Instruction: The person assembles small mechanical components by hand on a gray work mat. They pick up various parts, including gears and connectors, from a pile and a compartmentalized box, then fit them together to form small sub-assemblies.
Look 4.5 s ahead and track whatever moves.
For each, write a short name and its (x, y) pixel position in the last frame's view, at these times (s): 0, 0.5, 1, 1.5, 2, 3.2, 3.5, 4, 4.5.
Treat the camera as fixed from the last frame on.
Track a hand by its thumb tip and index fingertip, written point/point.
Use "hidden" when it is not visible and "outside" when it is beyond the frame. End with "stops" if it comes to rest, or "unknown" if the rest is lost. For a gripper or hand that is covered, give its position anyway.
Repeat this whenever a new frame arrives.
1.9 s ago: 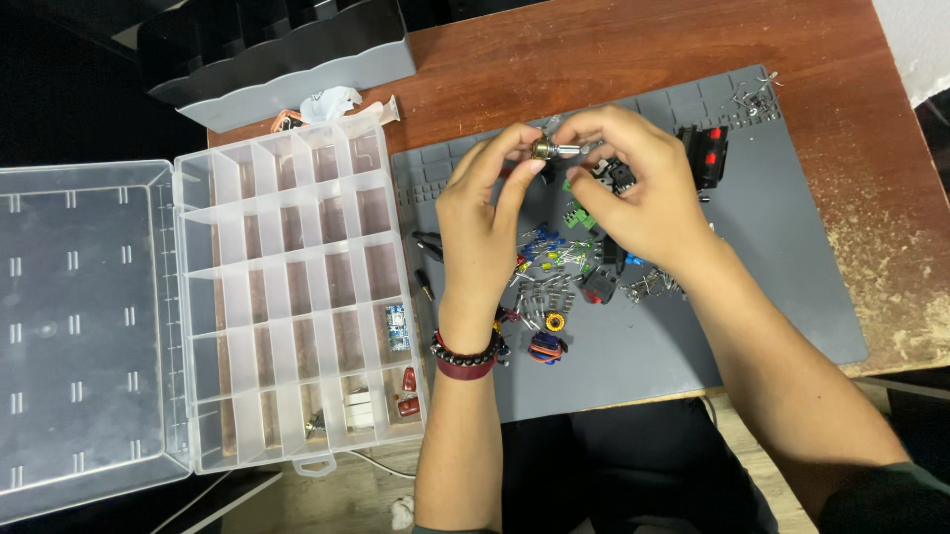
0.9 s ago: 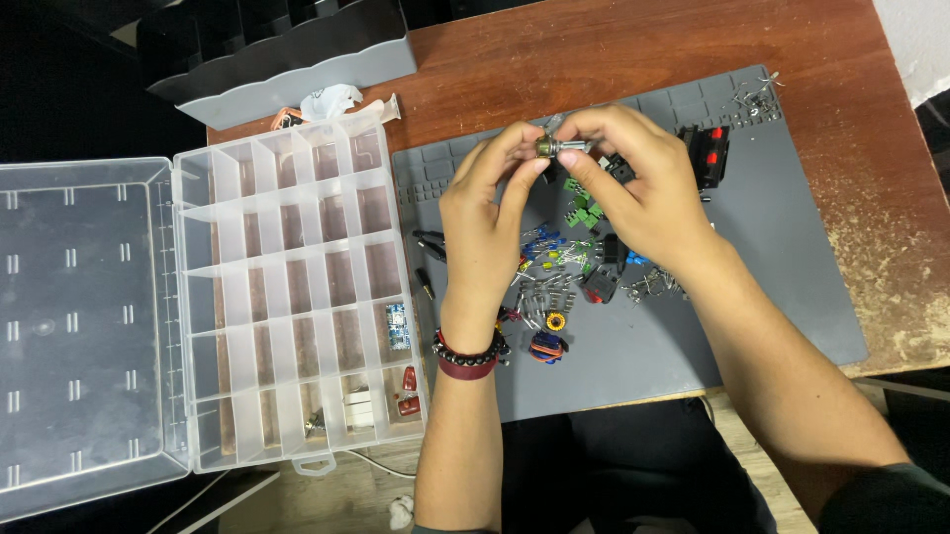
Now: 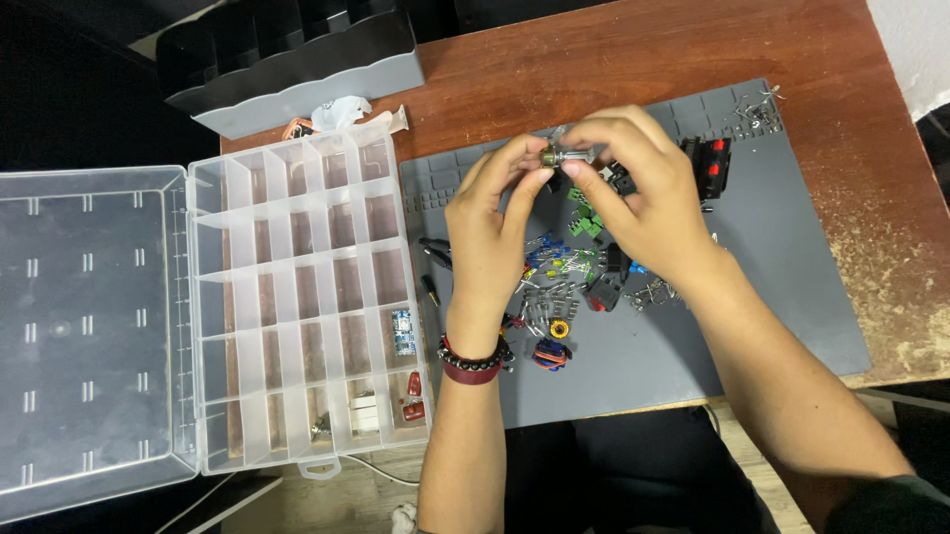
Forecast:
right hand: (568, 156)/(562, 138) (569, 154)/(560, 144) (546, 178)/(558, 153) (559, 166)/(556, 147) (564, 156)/(561, 145) stops

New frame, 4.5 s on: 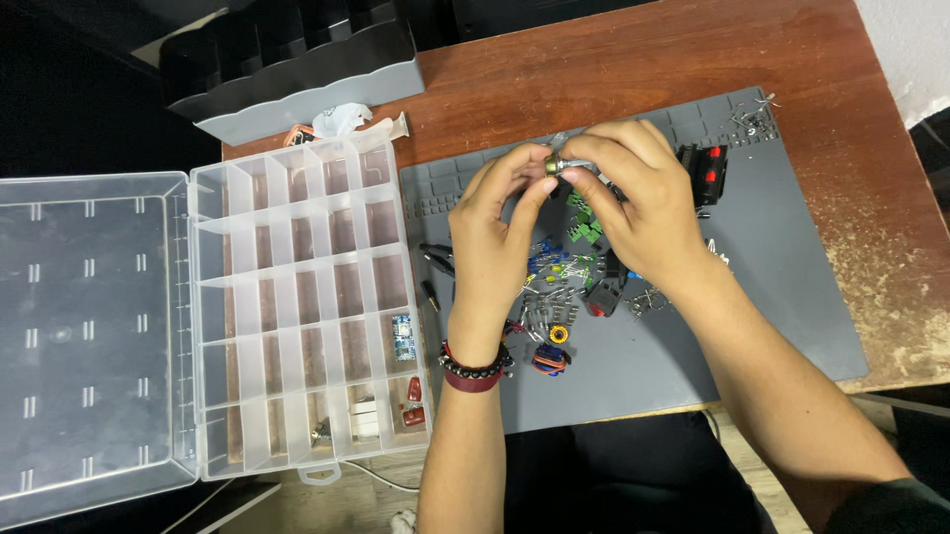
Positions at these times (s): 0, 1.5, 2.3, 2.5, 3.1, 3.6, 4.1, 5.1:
left hand: (549, 178)/(544, 146) (547, 175)/(539, 150) (540, 169)/(548, 161) (546, 173)/(548, 153) (557, 180)/(554, 152) (543, 170)/(551, 170) (537, 167)/(544, 154) (563, 175)/(566, 145)
right hand: (564, 164)/(558, 151) (575, 157)/(569, 171) (566, 159)/(563, 152) (581, 149)/(569, 152) (588, 150)/(589, 196) (570, 160)/(567, 166) (568, 167)/(567, 159) (581, 155)/(574, 165)

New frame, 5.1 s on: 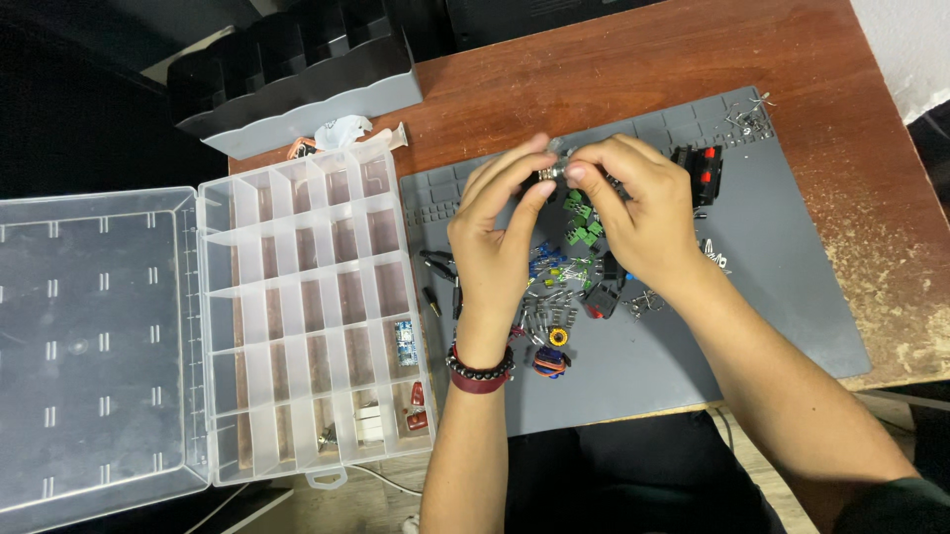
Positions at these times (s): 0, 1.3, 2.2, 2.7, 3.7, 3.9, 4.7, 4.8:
metal rotary potentiometer: (551, 174) (556, 169) (543, 185) (549, 183) (305, 463) (303, 461) (322, 430) (322, 430)
left hand: (553, 181)/(554, 152) (557, 180)/(548, 139) (525, 177)/(543, 231) (564, 209)/(545, 180) (318, 470)/(301, 447) (309, 467)/(305, 441) (511, 252)/(510, 218) (544, 222)/(540, 192)
right hand: (571, 161)/(565, 171) (573, 156)/(572, 158) (553, 183)/(553, 185) (587, 151)/(605, 206) (568, 159)/(576, 194) (569, 159)/(581, 200) (570, 166)/(574, 176) (576, 165)/(575, 169)

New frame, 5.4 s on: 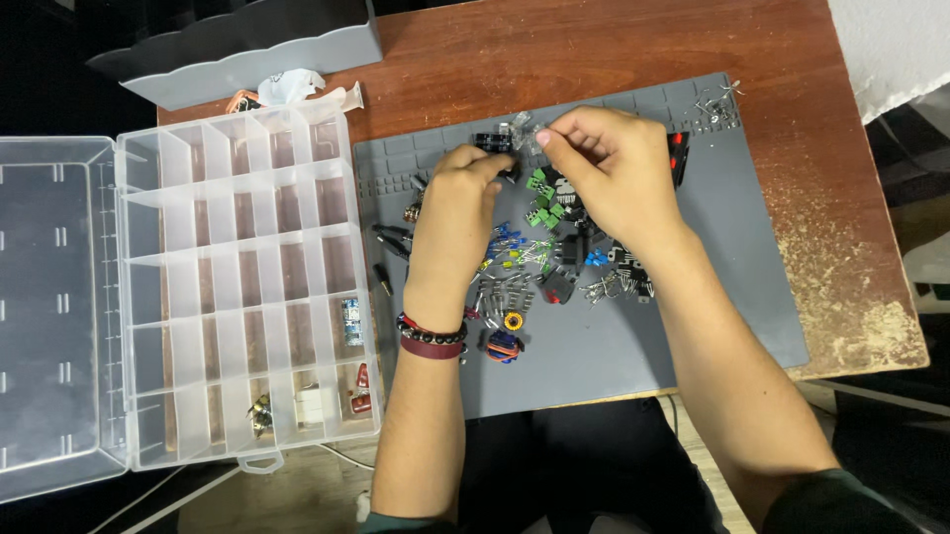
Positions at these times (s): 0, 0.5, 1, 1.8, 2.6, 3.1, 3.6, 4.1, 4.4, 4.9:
small black and white switch: (511, 171) (505, 148) (522, 148) (525, 150) (523, 147) (523, 144) (527, 143) (514, 146) (518, 146) (532, 147)
left hand: (494, 182)/(510, 160) (510, 159)/(513, 121) (531, 163)/(510, 120) (514, 157)/(514, 142) (506, 150)/(506, 140) (509, 151)/(506, 140) (517, 152)/(519, 126) (499, 142)/(511, 139) (495, 139)/(521, 153) (521, 157)/(524, 140)
right hand: (547, 133)/(546, 152) (546, 132)/(552, 138) (535, 148)/(514, 149) (531, 152)/(517, 152) (530, 144)/(522, 145) (529, 143)/(516, 140) (539, 133)/(515, 153) (512, 159)/(516, 123) (511, 150)/(510, 129) (514, 153)/(522, 139)

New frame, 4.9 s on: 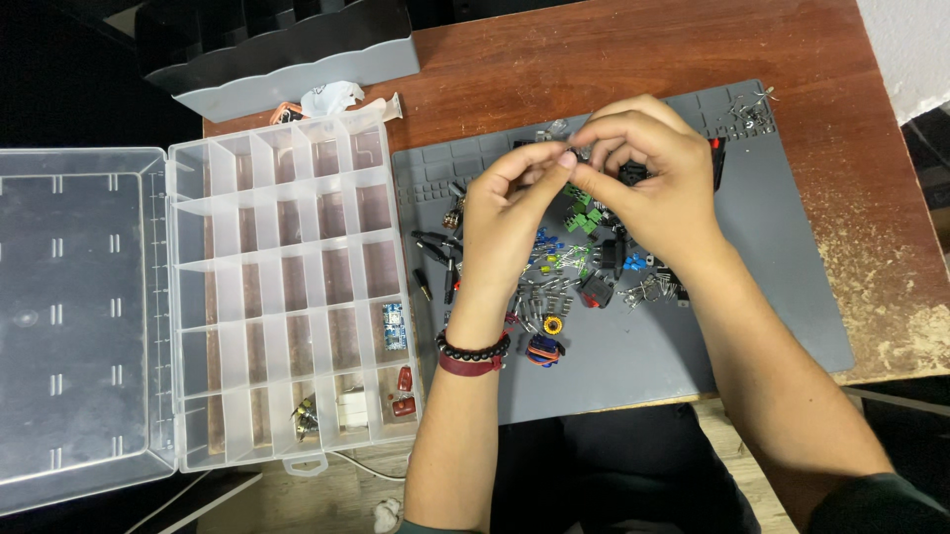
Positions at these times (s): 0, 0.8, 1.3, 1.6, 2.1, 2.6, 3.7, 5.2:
left hand: (572, 163)/(572, 147) (590, 168)/(578, 151) (585, 165)/(575, 152) (567, 161)/(566, 155) (557, 157)/(564, 153) (560, 160)/(574, 158) (574, 161)/(571, 150) (575, 157)/(573, 127)
right hand: (565, 159)/(574, 146) (573, 152)/(581, 139) (579, 146)/(582, 139) (572, 156)/(559, 140) (565, 166)/(551, 140) (561, 161)/(577, 151) (572, 160)/(563, 137) (596, 135)/(575, 162)

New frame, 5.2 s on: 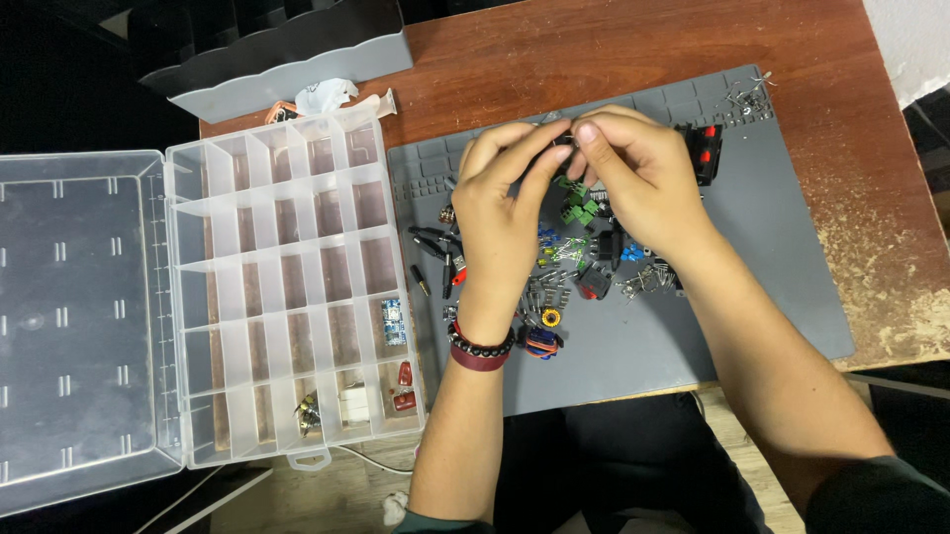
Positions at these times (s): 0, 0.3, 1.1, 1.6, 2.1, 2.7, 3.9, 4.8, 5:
left hand: (565, 149)/(562, 118) (552, 150)/(555, 126) (561, 153)/(569, 129) (571, 152)/(572, 119) (579, 155)/(571, 122) (576, 157)/(564, 128) (588, 162)/(576, 130) stops
right hand: (587, 126)/(567, 154) (571, 141)/(569, 130) (576, 134)/(579, 140) (589, 131)/(565, 137) (586, 130)/(572, 142) (576, 134)/(560, 141) (585, 137)/(567, 153) (584, 143)/(560, 150) (580, 139)/(558, 153)

